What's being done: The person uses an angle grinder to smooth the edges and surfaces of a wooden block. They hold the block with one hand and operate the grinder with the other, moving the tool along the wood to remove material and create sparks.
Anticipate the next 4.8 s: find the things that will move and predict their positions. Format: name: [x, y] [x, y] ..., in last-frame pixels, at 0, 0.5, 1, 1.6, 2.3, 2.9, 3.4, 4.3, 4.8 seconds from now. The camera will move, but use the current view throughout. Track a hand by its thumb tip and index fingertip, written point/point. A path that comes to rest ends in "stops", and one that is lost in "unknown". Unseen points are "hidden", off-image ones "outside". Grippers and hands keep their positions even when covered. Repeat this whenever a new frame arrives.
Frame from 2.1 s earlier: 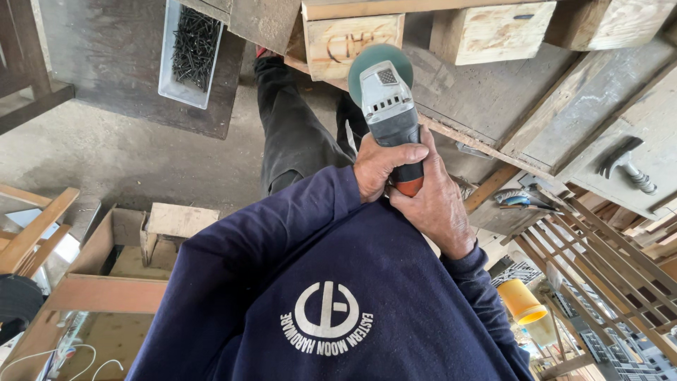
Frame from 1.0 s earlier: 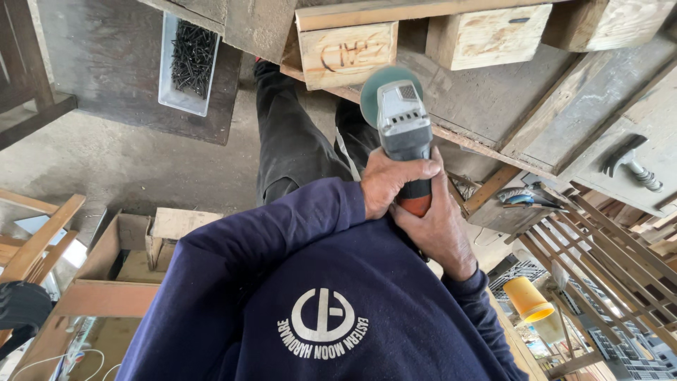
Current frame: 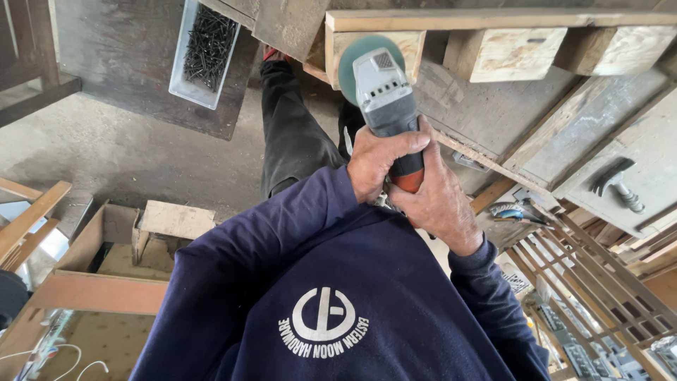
angle grinder: [388, 106] [367, 114] [379, 98] [379, 111] [360, 129] [381, 143] [399, 146] [407, 143] [344, 148]
left hand: [419, 146]/[421, 133] [404, 135]/[407, 121] [410, 136]/[411, 126] [411, 146]/[410, 134] [386, 169]/[385, 154] [400, 183]/[400, 167] [415, 186]/[413, 169] [422, 184]/[422, 165] [371, 184]/[370, 162]
right hand: [391, 188]/[427, 120] [377, 185]/[408, 109] [381, 182]/[415, 118] [370, 190]/[419, 125] [345, 203]/[396, 145] [358, 207]/[413, 163] [369, 205]/[425, 164] [377, 202]/[433, 163] [336, 214]/[380, 161]

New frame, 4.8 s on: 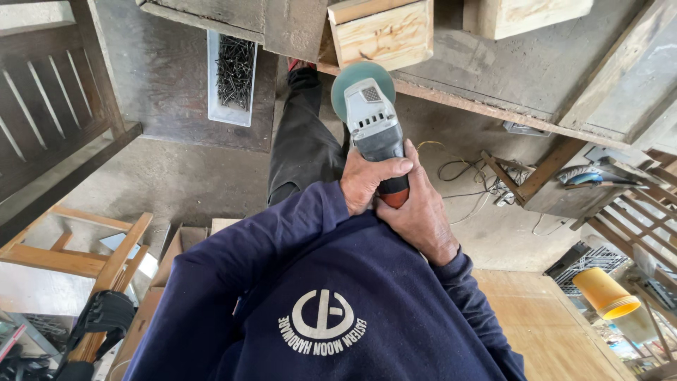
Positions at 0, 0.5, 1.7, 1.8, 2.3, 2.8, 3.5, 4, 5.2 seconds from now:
angle grinder: [376, 131] [394, 126] [378, 97] [383, 90] [449, 119] [497, 112] [569, 115] [653, 125] outside
wooden plank with three blocks: [518, 13] [518, 13] [518, 13] [518, 13] [518, 13] [518, 13] [518, 13] [518, 13] outside
left hand: [408, 161]/[403, 140] [425, 157]/[423, 141] [412, 134]/[411, 123] [414, 127]/[414, 116] [478, 158]/[471, 143] [532, 142]/[519, 133] [605, 154]/[585, 135] [577, 93]/[538, 82] outside
right hand: [378, 198]/[415, 138] [389, 195]/[431, 133] [384, 182]/[423, 113] [388, 178]/[427, 108] [434, 193]/[481, 135] [477, 181]/[501, 123] [539, 189]/[575, 127] [610, 152]/[627, 128] [665, 116]/outside

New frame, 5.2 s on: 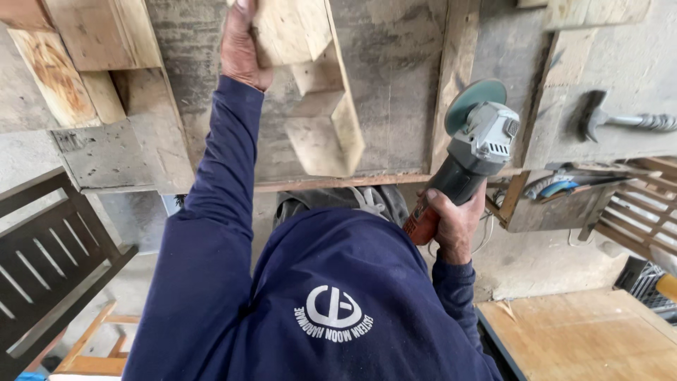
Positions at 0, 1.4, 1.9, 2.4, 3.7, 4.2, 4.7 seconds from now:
angle grinder: [471, 159] [442, 1] outside outside [413, 0] [434, 10] [425, 25]
wooden plank with three blocks: [312, 69] outside outside outside hidden hidden hidden
wooden plank with three blocks: hidden outside outside outside outside [314, 18] [314, 61]
left hand: [244, 5]/outside outside [378, 123]/[371, 59] [379, 111]/[373, 70] [325, 46]/outside [326, 59]/[301, 5] [331, 89]/[309, 41]
right hand: [434, 188]/[459, 163] [402, 46]/[425, 22] [392, 17]/[410, 2] outside [381, 48]/[408, 10] [405, 65]/[429, 21] [401, 85]/[421, 36]

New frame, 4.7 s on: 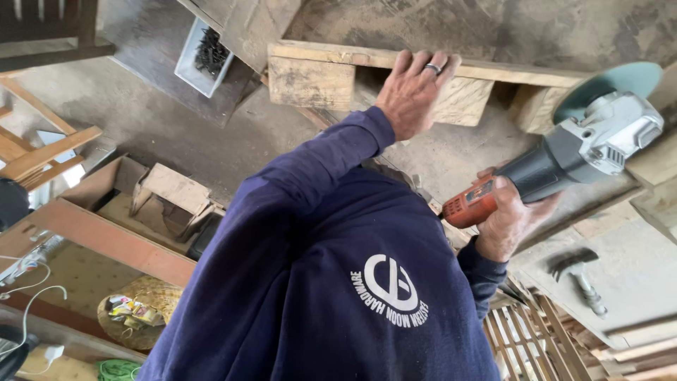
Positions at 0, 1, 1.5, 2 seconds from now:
angle grinder: [561, 157] [595, 236] [595, 248] [609, 255]
wooden plank with three blocks: [450, 87] [477, 81] [511, 83] [523, 78]
left hand: [423, 103]/[449, 53] [560, 158]/[635, 77] [558, 125]/[633, 64] [573, 115]/[596, 79]
right hand: [502, 181]/[544, 154] [545, 237]/[571, 231] [555, 250]/[577, 244] [572, 264]/[590, 250]

